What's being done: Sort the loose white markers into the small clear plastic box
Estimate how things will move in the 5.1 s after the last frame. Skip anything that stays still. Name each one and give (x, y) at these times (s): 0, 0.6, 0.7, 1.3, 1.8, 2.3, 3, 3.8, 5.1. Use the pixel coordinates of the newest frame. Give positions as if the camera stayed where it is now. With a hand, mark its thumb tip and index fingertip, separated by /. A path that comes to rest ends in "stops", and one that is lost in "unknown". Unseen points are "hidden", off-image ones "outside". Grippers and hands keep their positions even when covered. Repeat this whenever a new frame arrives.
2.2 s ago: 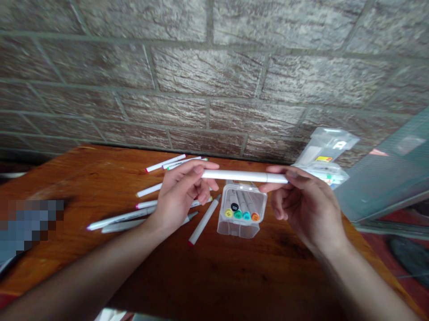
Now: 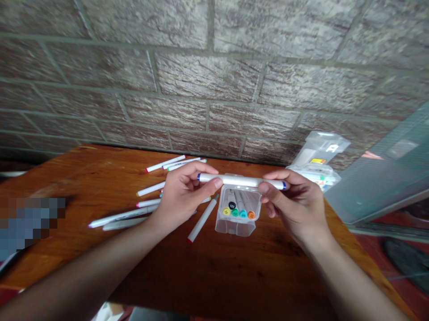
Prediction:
left hand: (226, 180)/(219, 178) (222, 176)/(219, 173) (219, 174)/(219, 172) (211, 167)/(217, 165) (207, 166)/(216, 164) (206, 167)/(217, 164) (206, 166)/(216, 166) (221, 175)/(220, 170) (224, 179)/(219, 177)
right hand: (259, 184)/(263, 179) (265, 178)/(264, 175) (266, 177)/(264, 174) (274, 172)/(266, 170) (280, 171)/(268, 169) (281, 172)/(268, 168) (282, 170)/(269, 169) (268, 175)/(266, 171) (259, 185)/(262, 178)

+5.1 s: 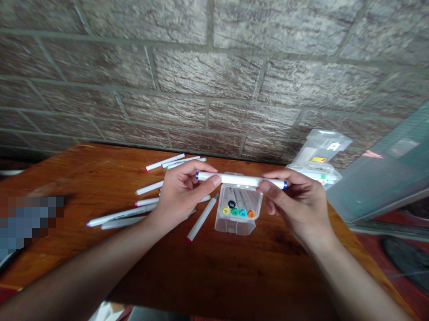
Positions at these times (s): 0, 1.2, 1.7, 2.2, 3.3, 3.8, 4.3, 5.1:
left hand: (224, 178)/(218, 176) (219, 178)/(219, 176) (223, 179)/(219, 178) (216, 175)/(217, 172) (220, 176)/(218, 174) (215, 174)/(217, 173) (211, 170)/(217, 168) (209, 167)/(216, 165)
right hand: (259, 183)/(262, 177) (259, 183)/(262, 179) (255, 187)/(262, 182) (261, 183)/(263, 176) (261, 182)/(263, 179) (265, 179)/(264, 175) (271, 174)/(264, 172) (277, 171)/(268, 170)

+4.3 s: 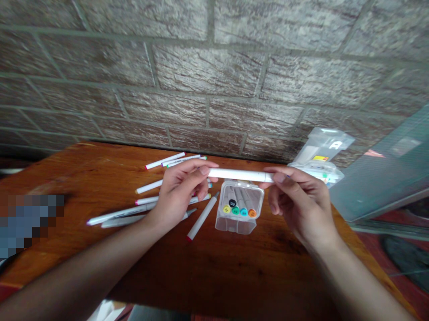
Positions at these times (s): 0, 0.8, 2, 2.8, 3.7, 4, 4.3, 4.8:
left hand: (211, 169)/(217, 167) (209, 166)/(217, 163) (205, 166)/(215, 163) (208, 163)/(216, 163) (227, 180)/(218, 176) (224, 178)/(218, 176) stops
right hand: (273, 172)/(265, 170) (278, 170)/(270, 168) (284, 167)/(270, 167) (277, 169)/(269, 165) (261, 180)/(268, 175) (263, 180)/(267, 175) (265, 178)/(268, 174) (261, 180)/(267, 176)

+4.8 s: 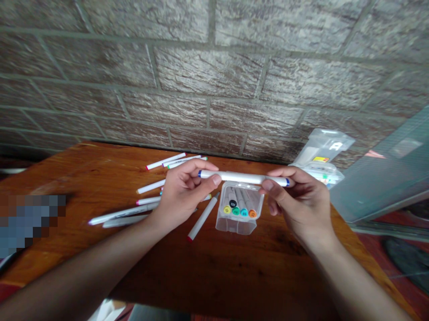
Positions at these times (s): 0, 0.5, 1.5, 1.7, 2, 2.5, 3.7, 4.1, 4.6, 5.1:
left hand: (224, 178)/(219, 173) (220, 175)/(219, 171) (213, 168)/(218, 165) (211, 166)/(217, 165) (209, 165)/(217, 163) (208, 167)/(216, 162) (208, 167)/(218, 163) (216, 170)/(219, 166) (228, 180)/(222, 175) (230, 181)/(221, 177)
right hand: (262, 181)/(268, 176) (264, 179)/(268, 176) (271, 174)/(268, 169) (275, 171)/(268, 167) (278, 170)/(268, 166) (281, 170)/(270, 169) (284, 166)/(270, 167) (278, 169)/(270, 166) (263, 178)/(268, 174) (261, 181)/(270, 178)

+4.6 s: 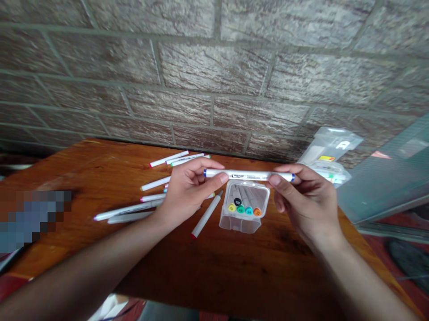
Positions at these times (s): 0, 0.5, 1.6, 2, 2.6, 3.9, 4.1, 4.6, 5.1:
white marker with blue ends: (249, 176) (250, 178) (249, 177) (247, 179) (244, 172) (247, 167) stops
left hand: (233, 178)/(227, 173) (236, 178)/(226, 174) (238, 182)/(227, 173) (229, 171)/(225, 170) (217, 164)/(220, 162) (210, 158)/(219, 158) stops
right hand: (269, 176)/(274, 172) (268, 178)/(276, 176) (265, 181)/(272, 174) (266, 181)/(270, 173) (276, 171)/(269, 167) (289, 164)/(275, 163) stops

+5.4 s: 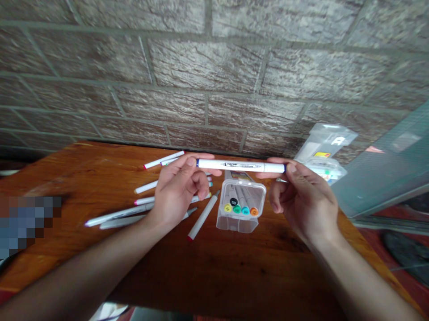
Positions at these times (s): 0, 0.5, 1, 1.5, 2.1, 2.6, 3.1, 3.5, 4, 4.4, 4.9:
white marker with blue ends: (241, 166) (242, 166) (251, 142) (243, 87) (251, 123) (252, 127) (265, 128) (271, 126) (272, 128) (272, 127) (269, 123)
left hand: (202, 157)/(213, 158) (206, 159)/(212, 155) (223, 114)/(226, 116) (241, 49)/(234, 4) (264, 114)/(266, 95) (269, 135)/(264, 99) (279, 127)/(290, 106) (276, 133)/(296, 116) (279, 138)/(298, 107) (283, 137)/(297, 107) (275, 128)/(288, 93)
right hand: (285, 161)/(272, 164) (284, 162)/(269, 163) (269, 164)/(270, 157) (252, 127)/(246, 125) (248, 139)/(242, 136) (251, 133)/(245, 129) (253, 134)/(243, 125) (266, 121)/(260, 114) (262, 125)/(257, 119) (260, 127)/(254, 119) (264, 127)/(260, 119)

